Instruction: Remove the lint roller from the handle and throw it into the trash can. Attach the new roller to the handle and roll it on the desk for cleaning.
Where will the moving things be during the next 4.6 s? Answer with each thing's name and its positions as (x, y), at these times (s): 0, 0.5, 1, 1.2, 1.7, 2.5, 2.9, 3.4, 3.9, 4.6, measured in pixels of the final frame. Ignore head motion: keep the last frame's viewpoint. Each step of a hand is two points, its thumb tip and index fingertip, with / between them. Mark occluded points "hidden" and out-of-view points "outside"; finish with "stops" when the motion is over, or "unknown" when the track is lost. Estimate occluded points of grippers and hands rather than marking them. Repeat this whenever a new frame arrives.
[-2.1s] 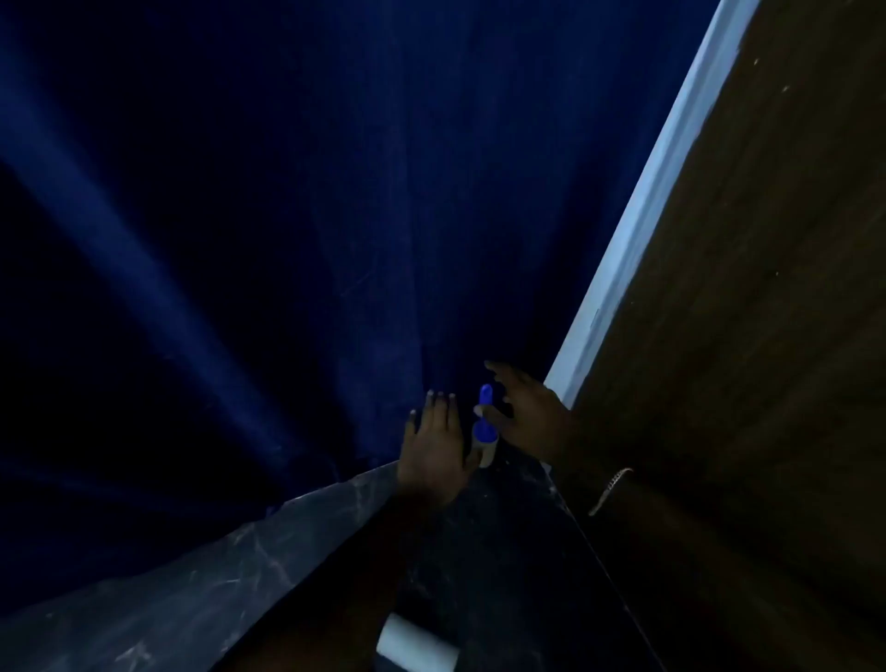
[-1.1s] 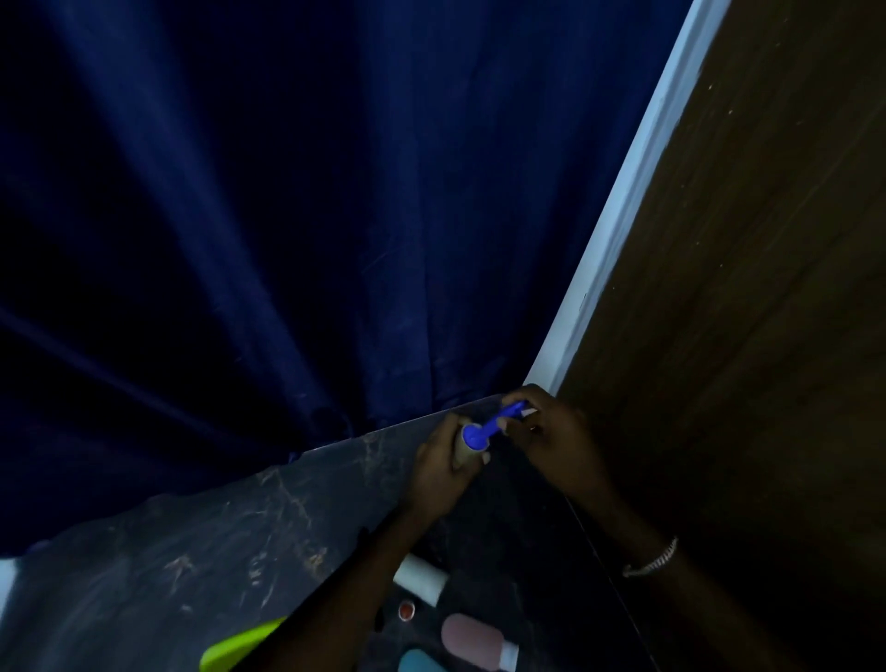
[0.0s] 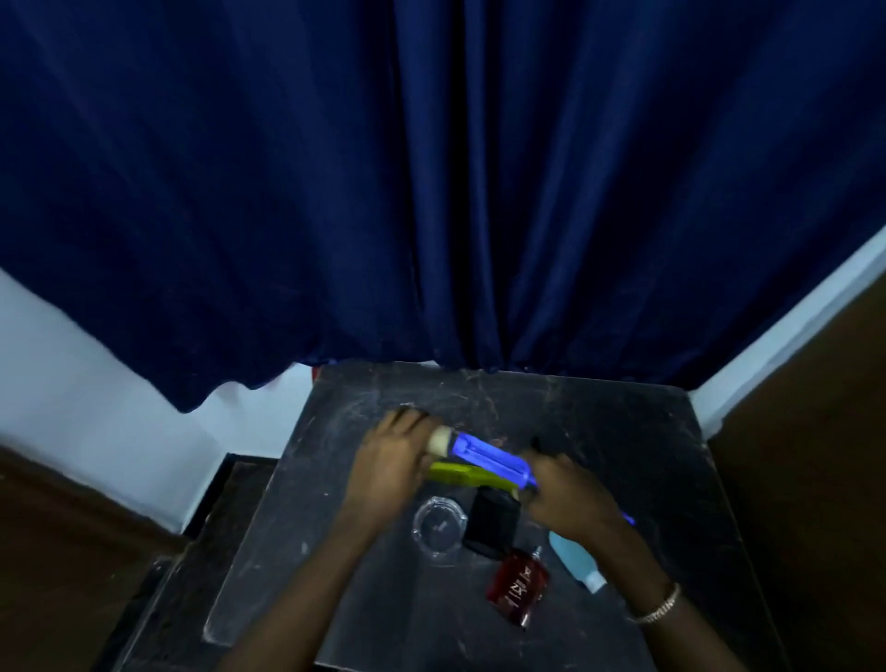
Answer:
blue lint roller handle: (523, 475) (437, 499) (286, 560) (225, 614) outside outside outside (168, 671) (315, 531) (581, 474)
beige used lint roll: (438, 441) (317, 486) (172, 607) outside outside hidden hidden hidden hidden hidden
left hand: (435, 464)/(443, 428) (318, 514)/(316, 471) (184, 626)/(161, 602) outside outside outside outside outside (271, 553)/(236, 503) (541, 485)/(523, 428)
right hand: (517, 489)/(512, 452) (418, 521)/(417, 498) (263, 592)/(277, 573) (199, 647)/(211, 629) outside outside outside outside (288, 542)/(308, 531) (556, 473)/(568, 469)

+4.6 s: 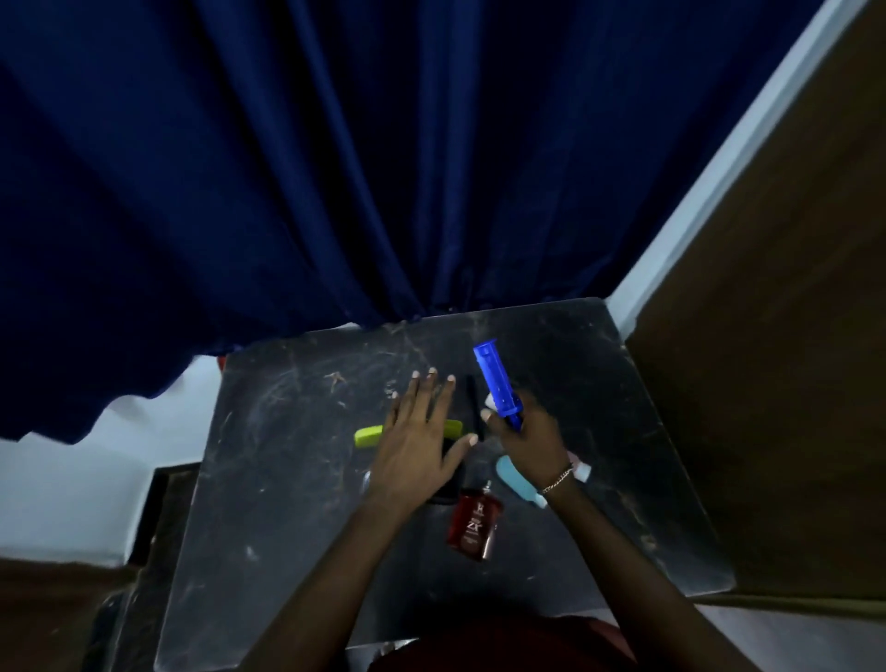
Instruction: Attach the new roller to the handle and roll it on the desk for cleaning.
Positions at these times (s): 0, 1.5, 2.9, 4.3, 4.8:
blue lint roller handle: (509, 409) (631, 425) (554, 458) (568, 346) (553, 347)
white lint roll: (491, 405) (556, 374) (515, 429) (553, 325) (534, 329)
left hand: (472, 430)/(445, 377) (562, 393)/(563, 361) (521, 466)/(531, 420) (466, 376)/(447, 339) (473, 369)/(445, 340)
right hand: (485, 414)/(497, 406) (609, 431)/(615, 411) (549, 475)/(562, 482) (581, 355)/(579, 365) (567, 360)/(564, 362)

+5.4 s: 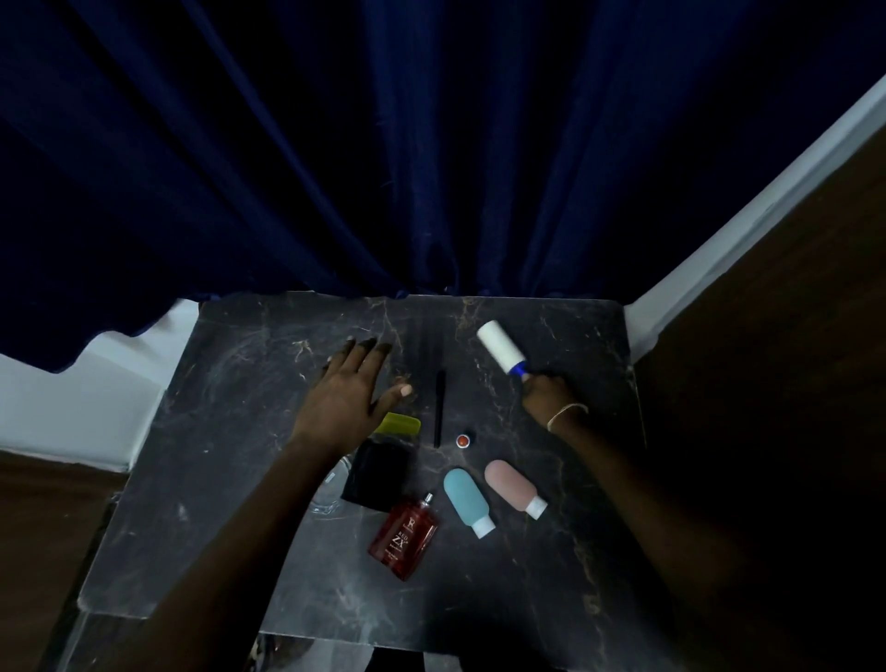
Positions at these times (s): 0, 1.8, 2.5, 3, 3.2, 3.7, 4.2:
blue lint roller handle: (518, 369) (583, 351) (523, 373) (566, 358) (512, 378) (476, 389) (520, 341)
white lint roll: (500, 345) (572, 324) (508, 345) (554, 331) (497, 352) (457, 369) (499, 337)
left hand: (405, 383)/(384, 339) (406, 417)/(384, 354) (401, 414)/(380, 353) (396, 421)/(375, 363) (407, 426)/(386, 368) (426, 413)/(430, 354) (484, 361)/(496, 320)
right hand: (531, 386)/(530, 388) (592, 363)/(596, 370) (530, 385)/(534, 395) (568, 375)/(572, 381) (518, 386)/(524, 401) (487, 396)/(495, 417) (535, 347)/(548, 354)

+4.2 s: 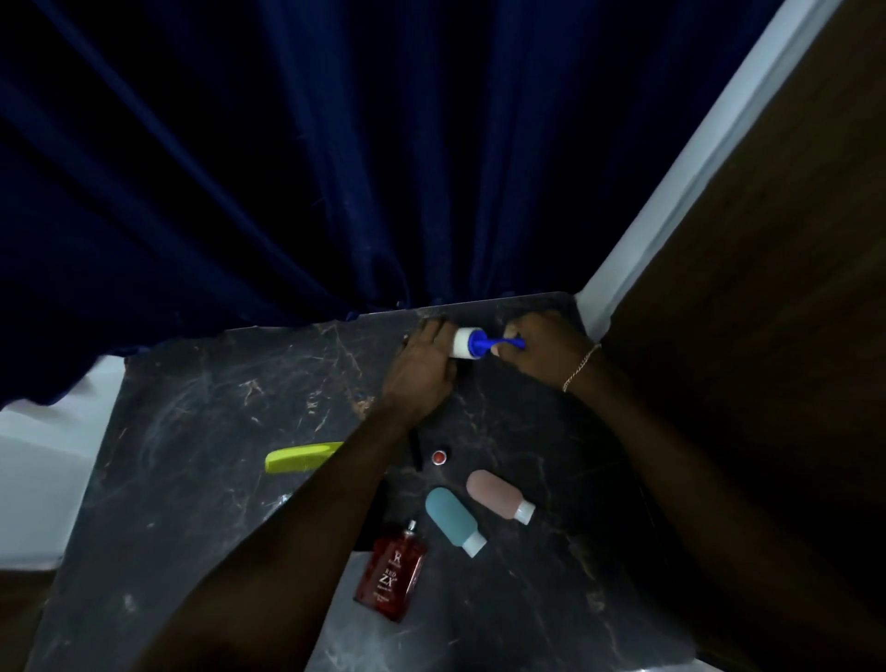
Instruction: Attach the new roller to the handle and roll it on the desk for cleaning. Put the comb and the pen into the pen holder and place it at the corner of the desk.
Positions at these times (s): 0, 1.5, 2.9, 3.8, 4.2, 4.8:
blue lint roller handle: (482, 344) (531, 298) stops
white lint roll: (460, 342) (526, 316) stops
black mesh pen holder: (352, 517) (352, 517) (352, 517) (352, 517) (335, 492) (277, 458)
left hand: (448, 370)/(454, 326) (533, 331)/(520, 306) (468, 409)/(444, 352) (352, 515)/(326, 470) (353, 498)/(309, 458) (315, 486)/(276, 429)
right hand: (497, 347)/(511, 351) (538, 283)/(544, 274) (507, 369)/(546, 308) (347, 511)/(364, 502) (348, 492)/(359, 498) (368, 430)/(364, 414)

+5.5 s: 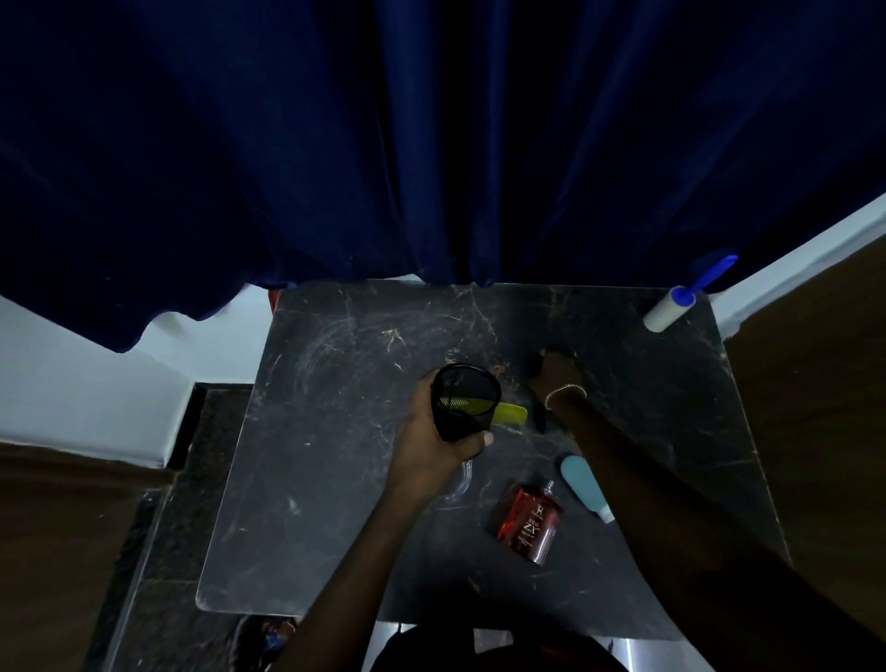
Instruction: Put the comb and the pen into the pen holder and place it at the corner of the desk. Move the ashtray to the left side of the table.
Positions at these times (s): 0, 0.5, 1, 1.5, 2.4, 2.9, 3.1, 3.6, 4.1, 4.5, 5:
black mesh pen holder: (464, 402) (476, 421) (503, 450) (546, 495) (393, 384) (322, 313) (309, 305) stops
dark blue pen: (537, 395) (527, 361) (515, 427) (551, 465) (400, 364) (328, 296) (311, 288) stops
left hand: (492, 439)/(453, 372) (500, 462)/(466, 388) (540, 497)/(492, 418) (594, 543)/(535, 458) (425, 422)/(376, 350) (318, 346)/(306, 295) (306, 321)/(295, 278) (299, 336)/(289, 293) (310, 335)/(282, 295) (325, 395)/(296, 352) (418, 480)/(400, 426)
right hand: (528, 371)/(543, 358) (544, 347)/(571, 311) (520, 429)/(526, 385) (560, 465)/(561, 429) (407, 442)/(399, 356) (327, 355)/(328, 294) (314, 335)/(317, 284) (310, 323)/(316, 283) (320, 337)/(336, 283) (351, 397)/(370, 330) (446, 484)/(463, 420)

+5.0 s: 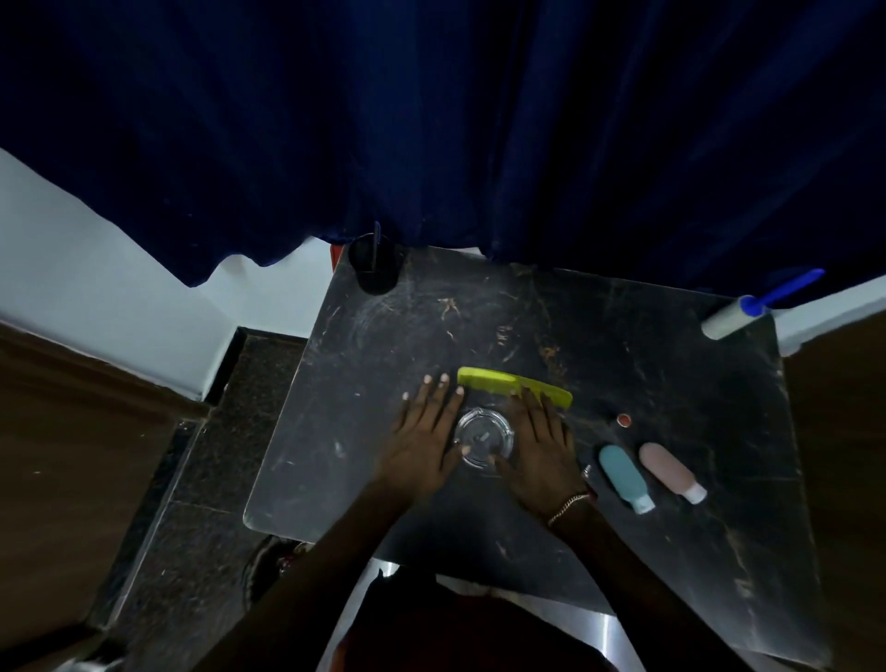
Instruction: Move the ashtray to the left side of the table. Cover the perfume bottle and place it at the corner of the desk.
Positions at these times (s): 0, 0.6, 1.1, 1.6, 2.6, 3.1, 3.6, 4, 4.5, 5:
clear glass ashtray: (483, 438) (485, 436) (478, 432) (413, 383) (356, 327) stops
left hand: (464, 442)/(454, 389) (479, 445)/(455, 419) (457, 438)/(458, 428) (391, 392)/(388, 386) (339, 336)/(336, 335) (334, 346)/(330, 337) (412, 402)/(409, 363) (521, 456)/(519, 412) (592, 508)/(570, 453) (596, 520)/(562, 465)
right hand: (493, 450)/(516, 393) (504, 442)/(513, 431) (502, 436)/(500, 425) (436, 387)/(437, 378) (379, 328)/(377, 324) (378, 347)/(394, 327) (440, 409)/(455, 373) (545, 460)/(558, 418) (619, 497)/(631, 463) (633, 490)/(645, 458)

